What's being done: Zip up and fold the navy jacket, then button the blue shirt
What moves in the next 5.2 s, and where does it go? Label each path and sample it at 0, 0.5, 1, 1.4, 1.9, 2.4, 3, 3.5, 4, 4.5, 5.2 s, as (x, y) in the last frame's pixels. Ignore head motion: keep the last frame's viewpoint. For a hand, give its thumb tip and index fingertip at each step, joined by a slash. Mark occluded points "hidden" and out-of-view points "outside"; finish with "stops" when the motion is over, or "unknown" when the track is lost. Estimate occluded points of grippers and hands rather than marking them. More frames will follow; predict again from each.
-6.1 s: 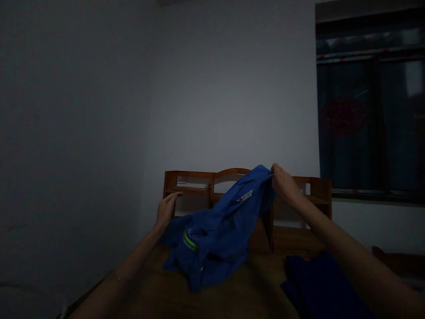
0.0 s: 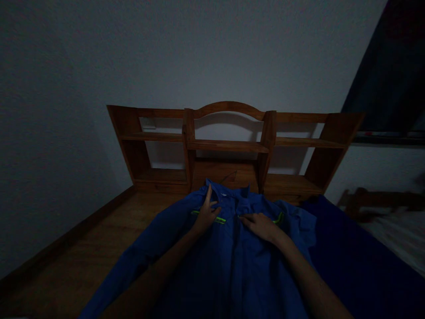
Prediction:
blue shirt with neon green stripes: (222, 257) (224, 260) (225, 261) (226, 262) (228, 262) (225, 265) (226, 267) stops
left hand: (221, 207)/(209, 187) (221, 210)/(222, 193) (224, 220)/(223, 217) (224, 220)/(223, 217) (227, 216)/(226, 216) (226, 219)/(228, 217) (227, 221)/(223, 215) (228, 219)/(223, 214) (236, 225)/(227, 213) (233, 225)/(233, 220) (203, 215)/(194, 196)
right hand: (243, 218)/(241, 223) (238, 228)/(239, 222) (240, 229)/(239, 223) (240, 228)/(237, 225) (239, 224)/(233, 216) (232, 219)/(232, 216) (231, 224)/(232, 220) (234, 219)/(233, 219) (235, 221)/(234, 223) (235, 222)/(233, 223) (282, 206)/(290, 198)

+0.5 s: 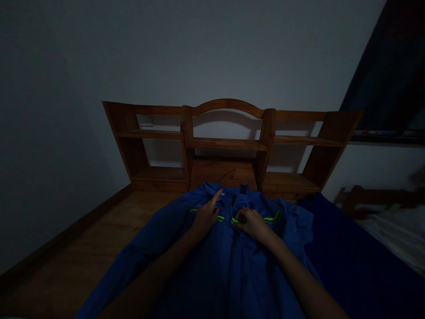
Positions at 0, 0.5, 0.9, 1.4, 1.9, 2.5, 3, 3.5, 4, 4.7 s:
blue shirt with neon green stripes: (222, 257) (223, 258) (225, 259) (226, 259) (223, 262) (224, 264) stops
left hand: (219, 208)/(221, 191) (223, 218)/(222, 215) (223, 218)/(222, 215) (226, 214)/(224, 213) (224, 217)/(226, 215) (226, 218)/(222, 212) (227, 217)/(222, 212) (234, 222)/(226, 211) (231, 223)/(231, 218) (202, 213)/(193, 194)
right hand: (236, 225)/(237, 220) (238, 227)/(238, 220) (238, 226)/(236, 223) (237, 221)/(232, 214) (231, 216)/(231, 214) (230, 222)/(231, 218) (232, 217)/(231, 217) (234, 219)/(232, 221) (233, 220)/(232, 220) (280, 204)/(288, 196)

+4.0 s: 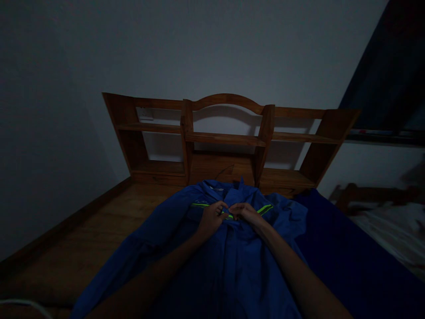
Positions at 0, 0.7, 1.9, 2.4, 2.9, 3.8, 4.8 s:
blue shirt with neon green stripes: (222, 255) (222, 253) (221, 248) (234, 257) (228, 254) (227, 242) (229, 244)
left hand: (229, 214)/(229, 210) (200, 205)/(192, 186) (182, 181)/(184, 177) (231, 216)/(233, 207) (229, 216)/(228, 208) (229, 226)/(230, 219) (228, 217)/(230, 215)
right hand: (231, 211)/(229, 212) (276, 197)/(284, 191) (271, 257)/(269, 231) unknown

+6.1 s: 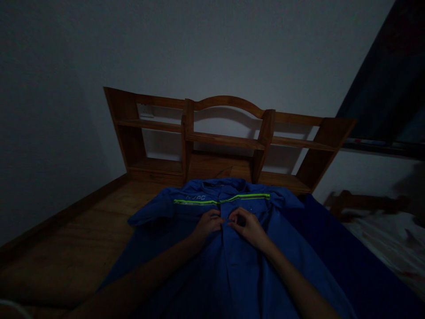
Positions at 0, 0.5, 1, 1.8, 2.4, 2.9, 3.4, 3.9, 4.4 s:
blue shirt with neon green stripes: (223, 251) (223, 251) (224, 252) (221, 250) (220, 241) (228, 225) (222, 234) (226, 248) (226, 230)
left hand: (225, 222)/(222, 215) (225, 221)/(222, 216) (231, 228)/(224, 216) (203, 202)/(202, 197) (152, 179)/(150, 178) (175, 154)/(168, 141) (177, 181)/(182, 170) (222, 237)/(230, 239) (227, 233)/(230, 224)
right hand: (231, 224)/(231, 220) (231, 219)/(231, 219) (231, 222)/(231, 221) (251, 199)/(252, 196) (276, 186)/(274, 185) (285, 153)/(289, 147) (274, 193)/(271, 178) (242, 258)/(235, 253) (241, 233)/(235, 233)

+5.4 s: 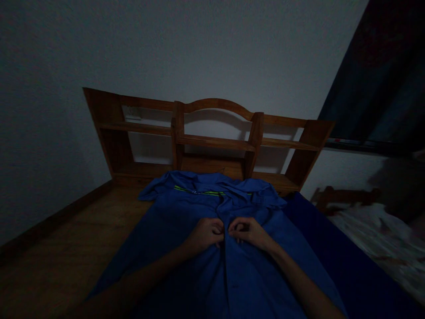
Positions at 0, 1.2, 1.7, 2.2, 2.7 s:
right hand: (232, 234)/(231, 231) (230, 242)/(231, 235) stops

